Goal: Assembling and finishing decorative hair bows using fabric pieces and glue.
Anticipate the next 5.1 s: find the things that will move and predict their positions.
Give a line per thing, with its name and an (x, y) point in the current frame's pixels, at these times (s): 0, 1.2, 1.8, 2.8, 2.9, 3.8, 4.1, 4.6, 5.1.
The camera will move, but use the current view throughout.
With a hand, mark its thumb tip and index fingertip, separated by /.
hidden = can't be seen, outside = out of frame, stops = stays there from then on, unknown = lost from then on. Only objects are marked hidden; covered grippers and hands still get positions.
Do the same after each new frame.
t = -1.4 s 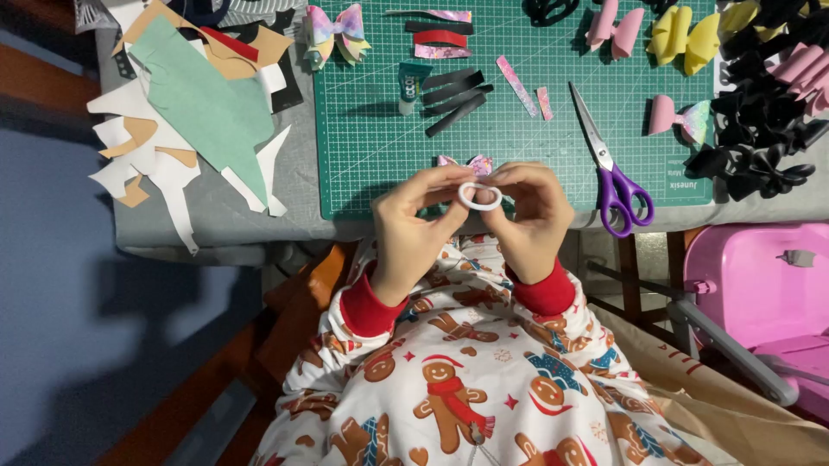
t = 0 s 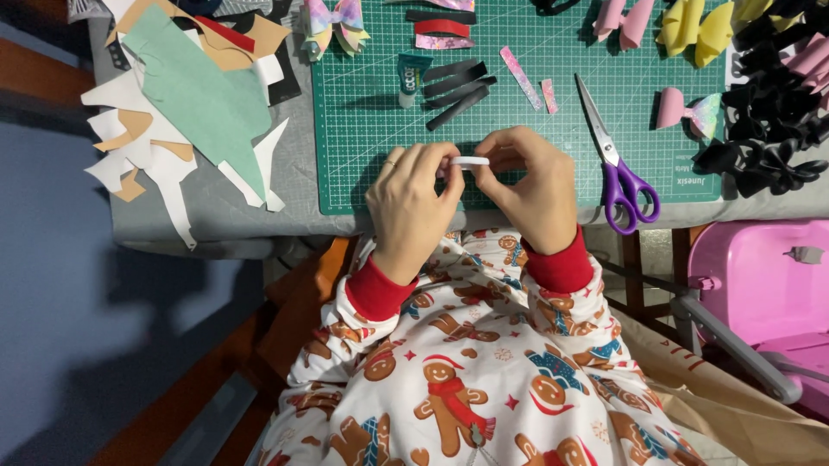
left hand: (454, 161)/(450, 156) (451, 199)/(457, 168) (456, 200)/(460, 166) (457, 208)/(462, 167) (457, 209)/(462, 168) (452, 206)/(463, 165) (453, 206)/(463, 166) (455, 209)/(463, 166) (457, 211)/(465, 166)
right hand: (480, 165)/(486, 150) (474, 166)/(483, 145) (517, 154)/(531, 142) (497, 164)/(512, 166) stops

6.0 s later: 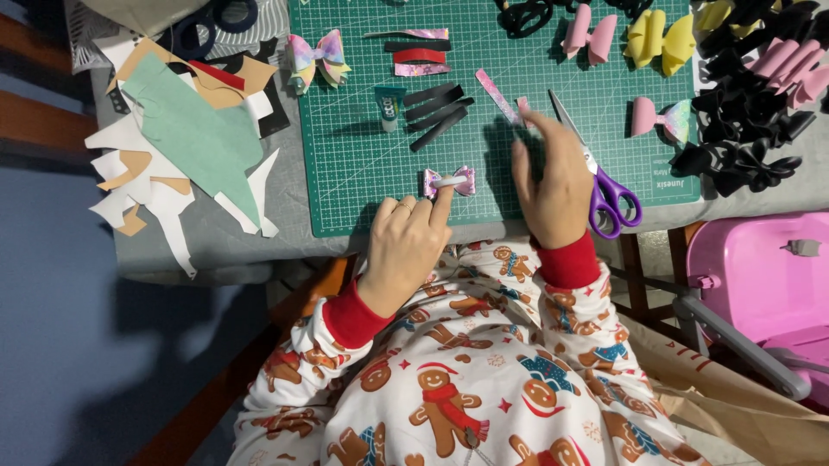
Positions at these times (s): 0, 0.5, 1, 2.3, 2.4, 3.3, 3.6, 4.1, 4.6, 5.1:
short pink fabric strip: (523, 107) (517, 156) (511, 201) hidden hidden hidden hidden hidden hidden hidden
right hand: (520, 141)/(531, 111) (506, 203)/(522, 150) (524, 184)/(511, 199) (492, 165)/(502, 191) stops

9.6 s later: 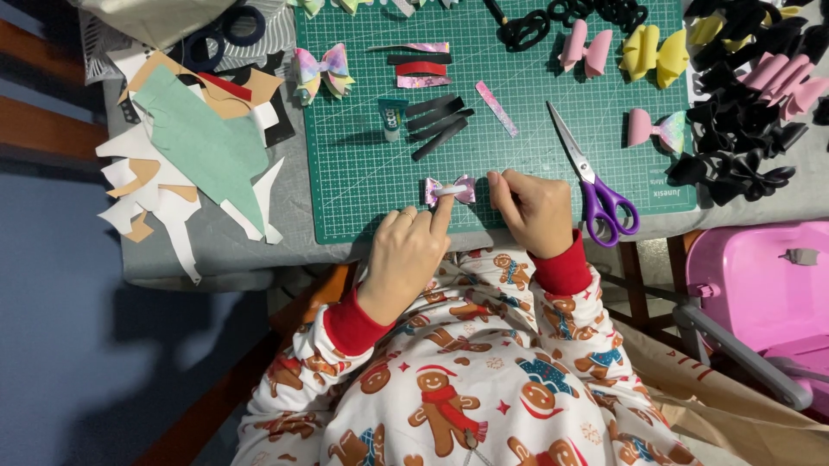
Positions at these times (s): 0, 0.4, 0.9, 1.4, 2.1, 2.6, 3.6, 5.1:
right hand: (492, 174)/(502, 199) (493, 175)/(503, 200) (492, 175)/(501, 199) (493, 175)/(503, 200) (493, 175)/(502, 200) (494, 174)/(502, 200) (493, 174)/(502, 199) (493, 108)/(498, 93)

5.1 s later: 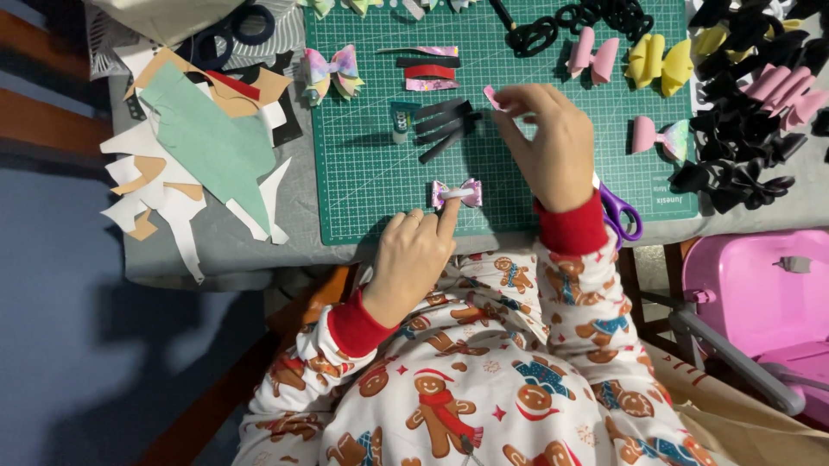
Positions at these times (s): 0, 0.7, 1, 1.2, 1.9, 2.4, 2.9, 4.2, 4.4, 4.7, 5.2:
pink patterned fabric strip with white back: (430, 85) (432, 90) (431, 89) (445, 83) (463, 216) (456, 221) (462, 219) (434, 210) (404, 204) (353, 122) (375, 116)
teal glue tube: (402, 118) (402, 118) (402, 118) (402, 118) (402, 118) (402, 118) (402, 118) (402, 118) (402, 118) (402, 118) (421, 99)
left hand: (440, 230)/(452, 193) (441, 225)/(451, 191) (440, 224)/(451, 186) (438, 223)/(450, 190) (440, 227)/(448, 188) (436, 230)/(440, 191) (423, 220)/(441, 191) (432, 206)/(450, 196) (401, 188)/(412, 165) (359, 137)/(369, 128) (402, 134)/(390, 122)
right hand: (497, 111)/(503, 96) (436, 86)/(441, 72) (442, 85)/(444, 74) (464, 78)/(464, 64) (477, 207)/(471, 192) (474, 213)/(459, 191) (480, 213)/(465, 191) (439, 241)/(449, 239) (444, 251)/(465, 228) (432, 116)/(445, 65) (430, 98)/(434, 88)

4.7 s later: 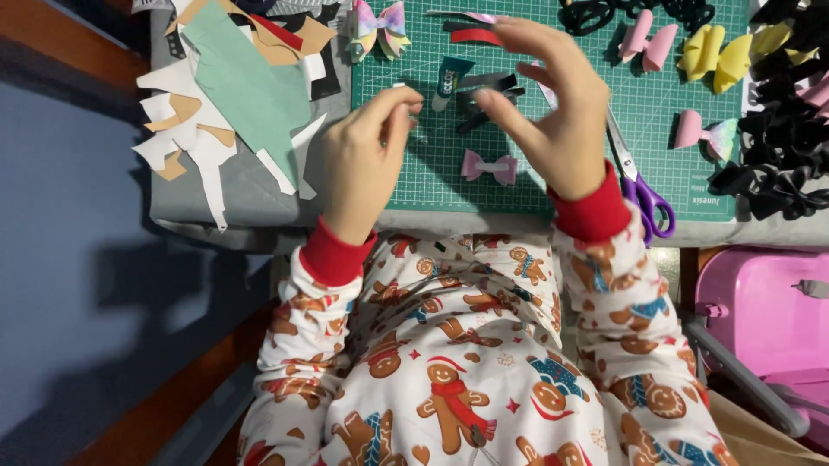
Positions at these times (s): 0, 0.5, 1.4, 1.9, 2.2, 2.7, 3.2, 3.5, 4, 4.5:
pink patterned fabric strip with white back: (399, 88) (418, 86) (475, 153) (486, 169) (491, 173) stops
teal glue tube: (451, 78) (476, 69) (595, 114) (602, 144) (594, 142) (583, 148) (585, 148) (586, 149) (590, 148) (585, 160)
left hand: (403, 105)/(414, 96) (443, 108)/(433, 94) (472, 147)/(481, 140) (477, 157)/(479, 148) (483, 165)/(483, 156) stops
right hand: (487, 88)/(511, 32) (483, 70)/(489, 59) (627, 110)/(612, 91) (633, 136)/(620, 141) (619, 138)/(625, 128) (600, 141)/(613, 135) (601, 148)/(616, 138) (604, 147)/(618, 137) (607, 149)/(619, 137) (602, 165)/(622, 147)

